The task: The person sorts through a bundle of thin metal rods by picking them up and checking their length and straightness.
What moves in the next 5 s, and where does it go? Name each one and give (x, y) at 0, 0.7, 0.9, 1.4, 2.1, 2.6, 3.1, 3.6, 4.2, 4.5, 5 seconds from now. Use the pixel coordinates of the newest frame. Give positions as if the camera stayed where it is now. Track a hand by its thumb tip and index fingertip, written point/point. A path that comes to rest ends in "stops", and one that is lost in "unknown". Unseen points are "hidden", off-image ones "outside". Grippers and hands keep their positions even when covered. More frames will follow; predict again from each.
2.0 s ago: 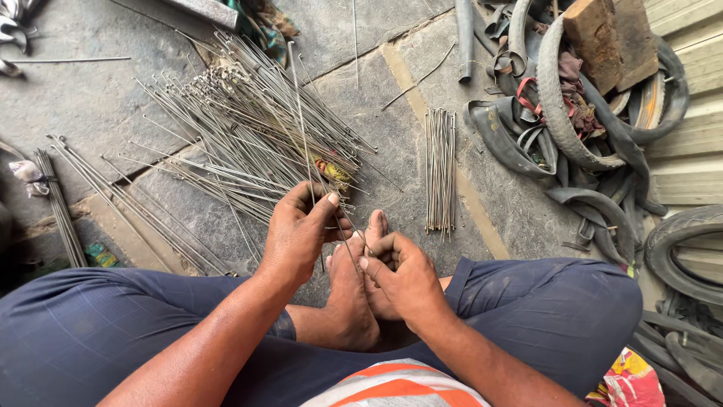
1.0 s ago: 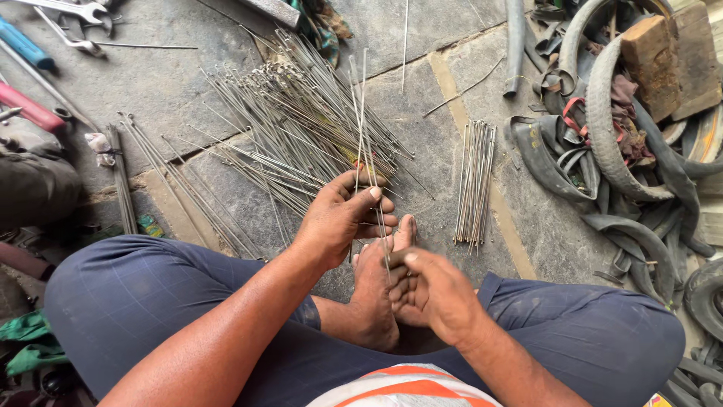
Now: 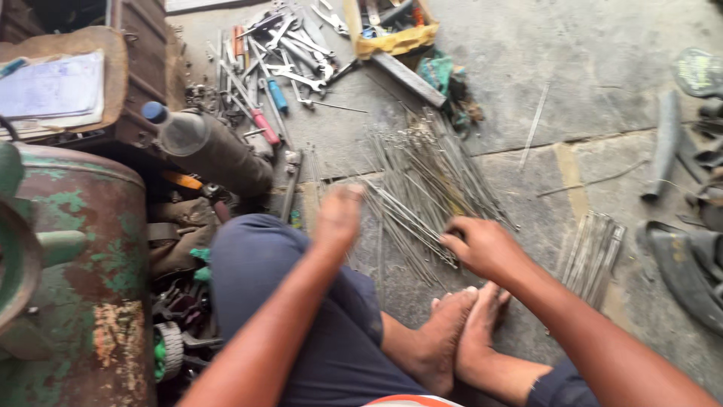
small bunch of thin metal spokes: (322, 198) (306, 191) (309, 182) (318, 178) (302, 172) (300, 190) stops
thin metal spoke: hidden hidden hidden hidden hidden hidden hidden hidden (399, 206) (411, 213) (328, 193)
thin metal spoke: hidden (381, 261) (381, 261) (381, 261) (381, 261) (381, 261) (381, 261) (386, 242) (370, 249) stops
left hand: (353, 185)/(349, 187) (308, 211)/(306, 213) (311, 202)/(309, 205) (319, 199)/(315, 198) (296, 191)/(289, 191) (382, 248)/(382, 249) (429, 360)/(406, 348) (416, 357)/(403, 338) (363, 236)/(359, 236) (360, 225)/(360, 229) (309, 161)/(321, 156)
right hand: (442, 242)/(447, 233) (424, 277)/(429, 266) (424, 279)/(429, 267) (425, 282)/(432, 270) (429, 277)/(435, 266) (443, 262)/(447, 251) (441, 251)/(446, 242) (380, 252)/(393, 251) (422, 236)/(427, 245) (440, 244)/(440, 240) (359, 236)/(363, 238)

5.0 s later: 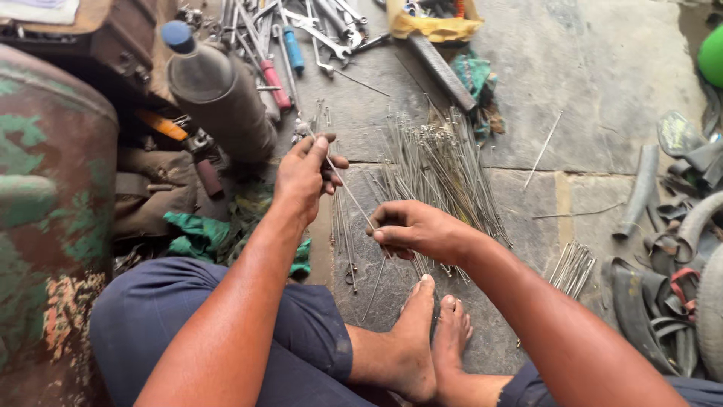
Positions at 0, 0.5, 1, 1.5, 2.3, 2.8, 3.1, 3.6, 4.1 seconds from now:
thin metal spoke: (342, 183) (351, 210) (335, 206) (339, 201) (336, 214) (361, 205) (375, 182) (369, 178) (353, 170)
left hand: (325, 142)/(336, 140) (332, 149)/(348, 156) (304, 125)/(324, 124) (315, 112)/(337, 111) (322, 118)/(339, 119) (357, 155)/(363, 150) (386, 181)/(389, 188) (381, 179)/(380, 176) (382, 182)/(376, 181)
right hand: (375, 238)/(375, 240) (379, 256)/(357, 262) (362, 263)/(356, 274) (358, 274)/(354, 290) (350, 275)/(351, 295) (379, 254)/(374, 272) (435, 238)/(419, 232) (438, 243)/(434, 240) (456, 226)/(454, 219)

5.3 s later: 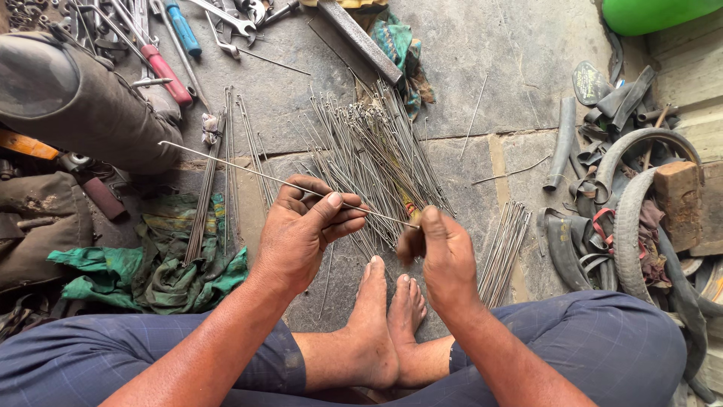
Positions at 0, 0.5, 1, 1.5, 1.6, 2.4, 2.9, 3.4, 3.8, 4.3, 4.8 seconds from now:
thin metal spoke: (291, 185) (290, 185) (295, 182) (301, 185) (303, 187) (226, 161) hidden hidden hidden hidden hidden
thin metal spoke: (330, 265) (330, 265) (330, 265) (330, 265) (330, 265) (330, 265) (337, 254) (396, 253) (413, 362) (330, 282) (321, 232)
left hand: (332, 194)/(325, 187) (336, 198)/(329, 190) (343, 201)/(340, 187) (336, 194)/(326, 207) (330, 192)/(319, 206) (224, 188)/(211, 185) (319, 233)/(313, 232) (331, 198)/(330, 197) (310, 179)/(316, 181) (299, 160)/(305, 167) (310, 148)/(323, 169)
right hand: (427, 213)/(409, 230) (417, 225)/(413, 206) (413, 222)/(401, 215) (384, 245)/(380, 230) (373, 252)/(373, 234) (371, 251)/(369, 244) (403, 233)/(390, 230) (379, 241)/(366, 246) (351, 281)/(342, 287) (353, 262)/(343, 275) (355, 242)/(340, 250)

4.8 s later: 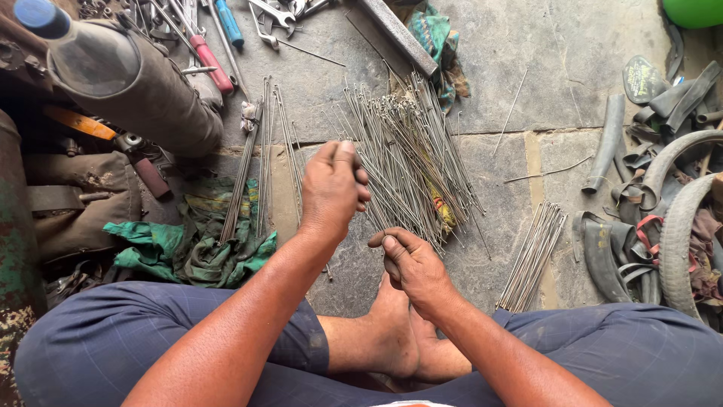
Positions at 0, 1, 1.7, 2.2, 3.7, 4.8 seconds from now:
thin metal spoke: (371, 215) (424, 235) (413, 227) (419, 228) (400, 235) (359, 175)
left hand: (347, 145)/(358, 166) (362, 177)/(370, 196) (334, 159)/(340, 160) (384, 193)/(386, 193) (391, 206)/(396, 206) (364, 183)/(357, 172)
right hand: (385, 240)/(370, 246) (382, 241)/(372, 262) (401, 245)/(395, 268) (416, 232)/(390, 252) (397, 246)/(387, 269) (420, 236)/(413, 231)

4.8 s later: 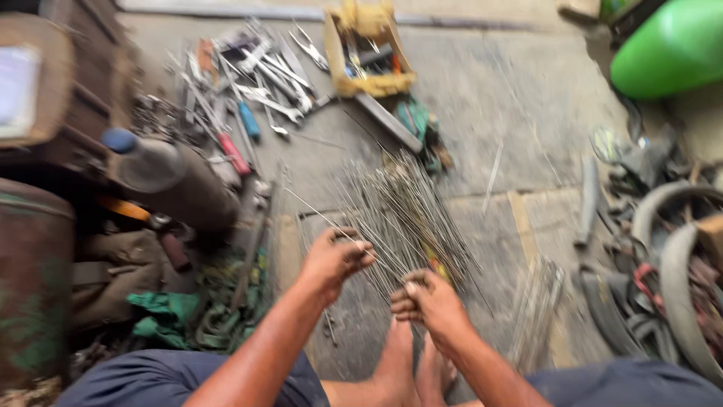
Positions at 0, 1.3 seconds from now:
right hand: (411, 288)/(405, 284) (417, 270)/(414, 266)

